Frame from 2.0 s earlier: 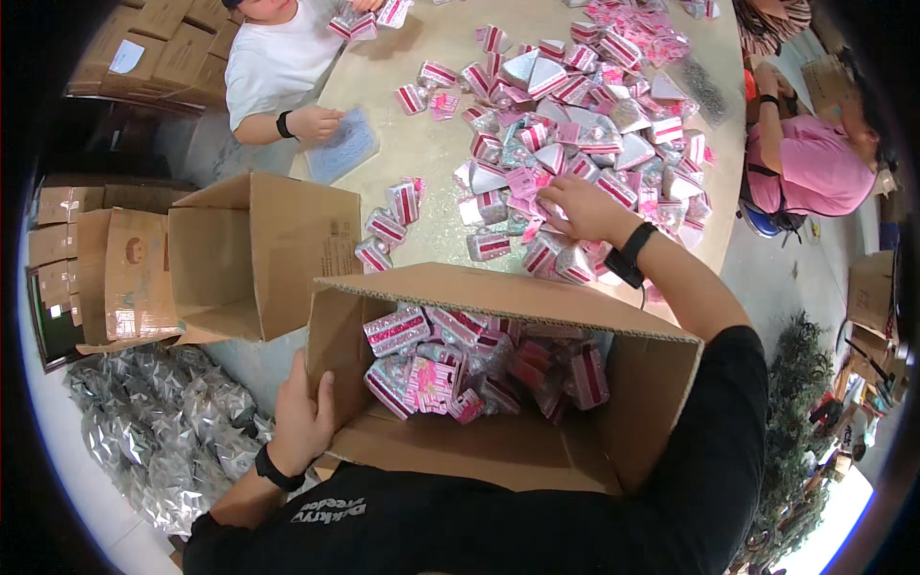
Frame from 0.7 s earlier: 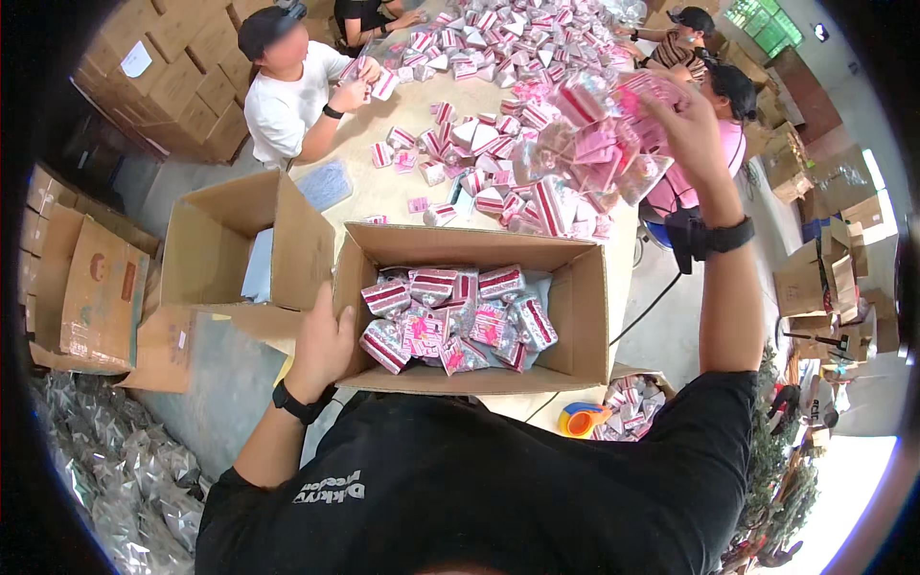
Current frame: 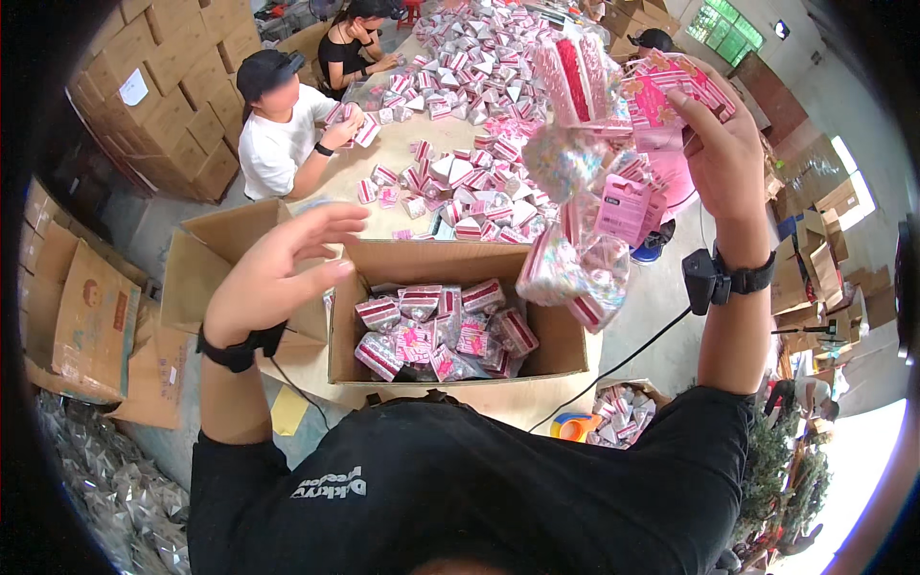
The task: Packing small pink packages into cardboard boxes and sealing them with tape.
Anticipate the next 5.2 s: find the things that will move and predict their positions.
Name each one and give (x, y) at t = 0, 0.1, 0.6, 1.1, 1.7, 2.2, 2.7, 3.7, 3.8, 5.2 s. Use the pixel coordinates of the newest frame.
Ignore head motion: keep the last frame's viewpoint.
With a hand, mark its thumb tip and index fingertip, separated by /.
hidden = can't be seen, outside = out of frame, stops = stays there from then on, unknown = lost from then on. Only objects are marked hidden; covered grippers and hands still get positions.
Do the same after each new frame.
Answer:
bunch of pink packages: (597, 172) (592, 173) (536, 189) (520, 185) (502, 166) (450, 176) (463, 166) (416, 243) (402, 238) (319, 272)
left hand: (347, 271)/(360, 213) (387, 268)/(398, 200) (492, 251)/(462, 141) (421, 210)/(390, 170) (480, 192)/(467, 182) (412, 98)/(429, 91) (426, 59)/(445, 47) (390, 193)/(400, 188) (366, 201)/(375, 198) (292, 279)/(300, 272)
right hand: (680, 88)/(668, 60) (673, 94)/(660, 60) (618, 102)/(602, 58) (575, 105)/(563, 66) (563, 75)/(564, 47) (592, 101)/(592, 65) (618, 99)/(609, 72) (510, 204)/(494, 197) (506, 226)/(495, 224) (619, 82)/(590, 84)

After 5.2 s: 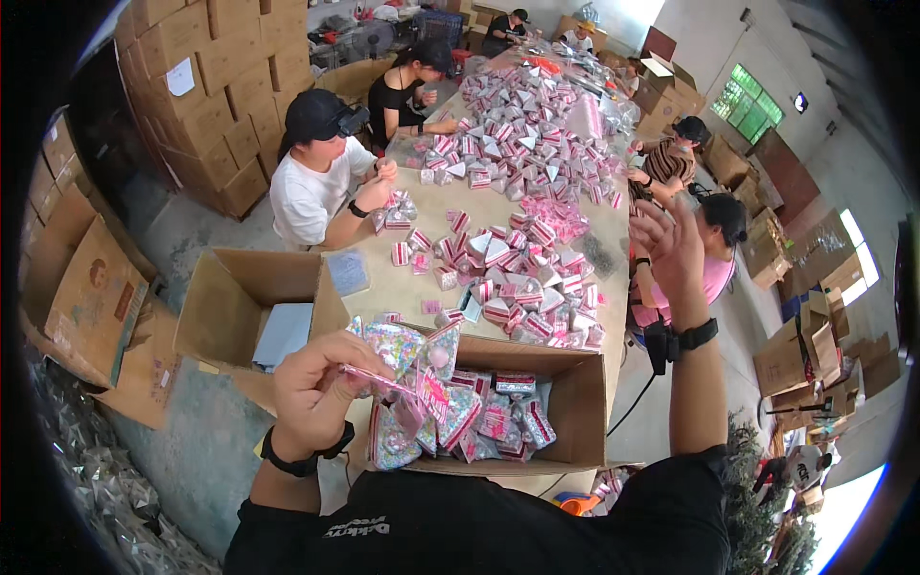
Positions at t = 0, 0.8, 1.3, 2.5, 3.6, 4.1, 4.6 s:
brown cardboard packing box: (482, 407) (482, 407) (491, 408) (475, 420) (467, 421) (475, 447) (492, 445)
bunch of pink packages: (410, 385) (513, 444) (499, 435) stops
left hand: (366, 374)/(372, 367) (533, 429)/(549, 408) (404, 400)/(394, 349) (415, 456)/(393, 375) (404, 416)/(389, 368) (402, 435)/(398, 402) (388, 463)/(392, 441)
right hand: (675, 204)/(647, 200) (628, 399)/(624, 390) (583, 415)/(606, 386) (525, 464)/(561, 411) (526, 436)/(536, 437) (543, 490)/(564, 459) (577, 525)/(555, 495)

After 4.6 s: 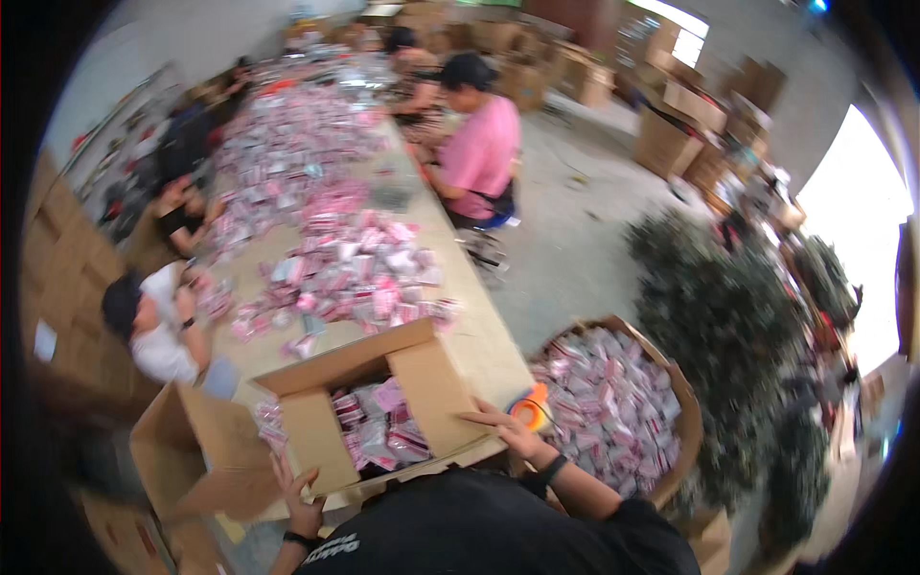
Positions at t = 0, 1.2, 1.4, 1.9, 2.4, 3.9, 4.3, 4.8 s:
brown cardboard packing box: (377, 417) (382, 419) (383, 413) (381, 414) (380, 412) (384, 424) (400, 424) (399, 427)
left hand: (326, 490)/(314, 471) (333, 482)/(320, 467) (336, 474)/(310, 462) (436, 466)/(417, 413) (433, 466)/(416, 410) (391, 442)/(361, 364) (386, 445)/(353, 371) (384, 439)/(354, 369)
right hand: (498, 430)/(465, 417) (467, 431)/(472, 398) (465, 427)/(484, 399) (468, 430)/(488, 408) (461, 431)/(492, 390) (441, 453)/(460, 389) (516, 396)/(518, 395) (502, 411)/(517, 414)

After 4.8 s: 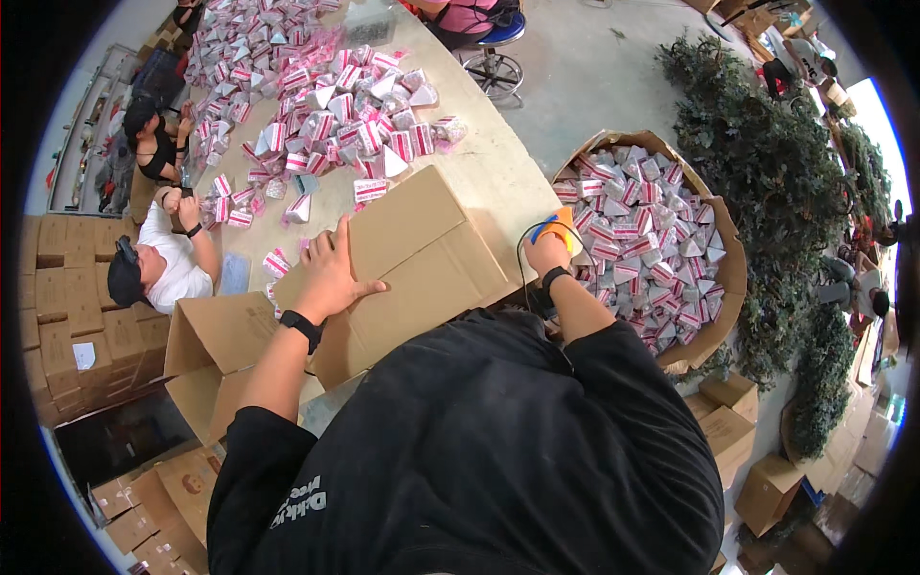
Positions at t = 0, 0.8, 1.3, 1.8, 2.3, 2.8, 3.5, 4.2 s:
blue and orange tape dispenser: (553, 234) (547, 188) (354, 237) (362, 258) (370, 263) (359, 271) (348, 278) (347, 276)
left hand: (388, 290)/(342, 217) (393, 275)/(348, 212) (325, 313)/(282, 298) (303, 312)/(298, 294) (328, 282)/(350, 276) (322, 282)/(335, 278) stops
right hand: (528, 239)/(546, 243) (590, 192)/(564, 201) (376, 194)/(395, 223) (379, 237)/(391, 241) (386, 260)/(394, 248) (371, 266)/(388, 255) (353, 273)/(379, 261) (350, 272)/(379, 260)

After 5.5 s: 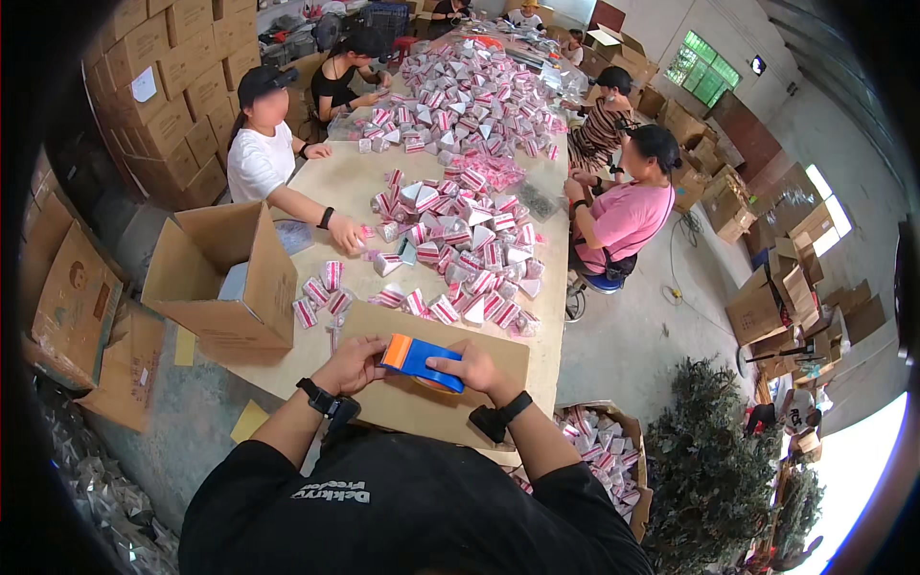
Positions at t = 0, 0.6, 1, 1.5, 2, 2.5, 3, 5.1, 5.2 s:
blue and orange tape dispenser: (424, 362) (430, 366) (420, 365) (415, 365) (417, 368) (416, 367) (412, 368) (576, 403) (571, 403)
left hand: (382, 340)/(396, 341) (361, 334)/(371, 341) (300, 321)/(307, 328) (341, 347)/(345, 353) (337, 325)/(338, 336) (364, 346)/(346, 327) (355, 347)/(356, 333) (351, 343)/(348, 327) unknown
right hand: (429, 361)/(441, 371) (438, 370)/(455, 376) (421, 364)/(450, 371) (412, 362)/(449, 371) (410, 363)/(442, 369) (411, 362)/(439, 370) (409, 365)/(434, 374) (582, 402)/(598, 405) (576, 402)/(590, 405)

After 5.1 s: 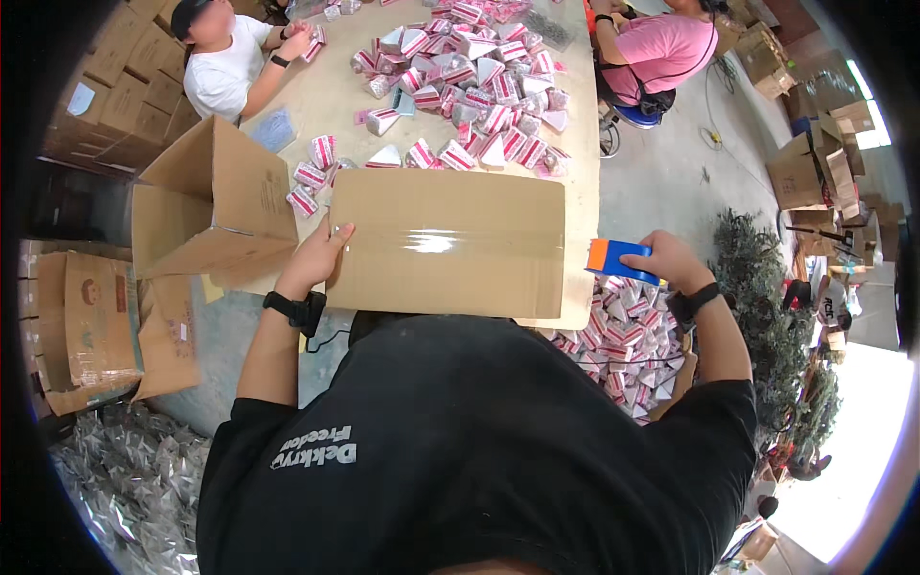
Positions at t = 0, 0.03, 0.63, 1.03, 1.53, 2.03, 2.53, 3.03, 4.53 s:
brown cardboard packing box: (447, 241) (447, 241) (444, 238) (437, 241) (465, 243) (500, 246) stops
blue and orange tape dispenser: (622, 260) (617, 260) (595, 246) (567, 293) (535, 342) (478, 353) (392, 345) (382, 323) (447, 400)
right hand: (630, 260)/(648, 264) (623, 259)/(639, 263) (582, 238)/(598, 234) (541, 295)/(543, 285) (526, 345)/(544, 338) (468, 362)/(498, 362) (388, 362)/(414, 355) (377, 344)/(401, 334) (446, 416)/(455, 424)

